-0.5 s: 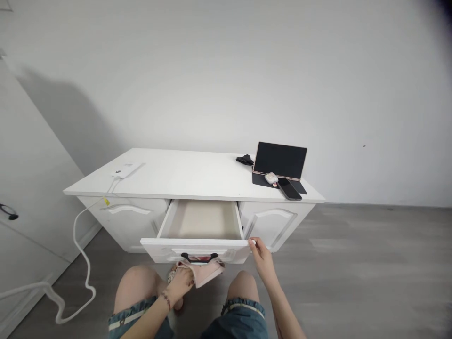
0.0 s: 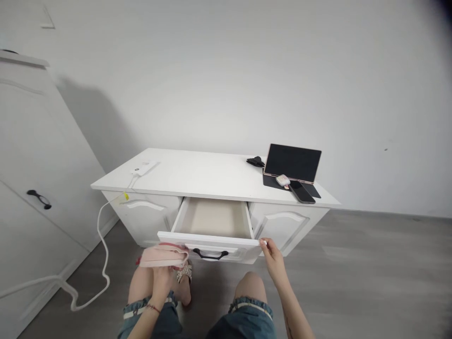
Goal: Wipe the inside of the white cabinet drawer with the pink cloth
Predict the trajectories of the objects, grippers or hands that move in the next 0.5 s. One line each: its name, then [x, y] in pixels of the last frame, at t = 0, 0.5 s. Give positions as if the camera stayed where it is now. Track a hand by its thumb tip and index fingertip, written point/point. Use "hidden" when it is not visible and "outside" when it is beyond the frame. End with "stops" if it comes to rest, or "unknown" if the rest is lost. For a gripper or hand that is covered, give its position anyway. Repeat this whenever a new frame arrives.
pink cloth: [164, 255] [197, 249]
left hand: [176, 265]/[176, 259] [207, 260]/[214, 252]

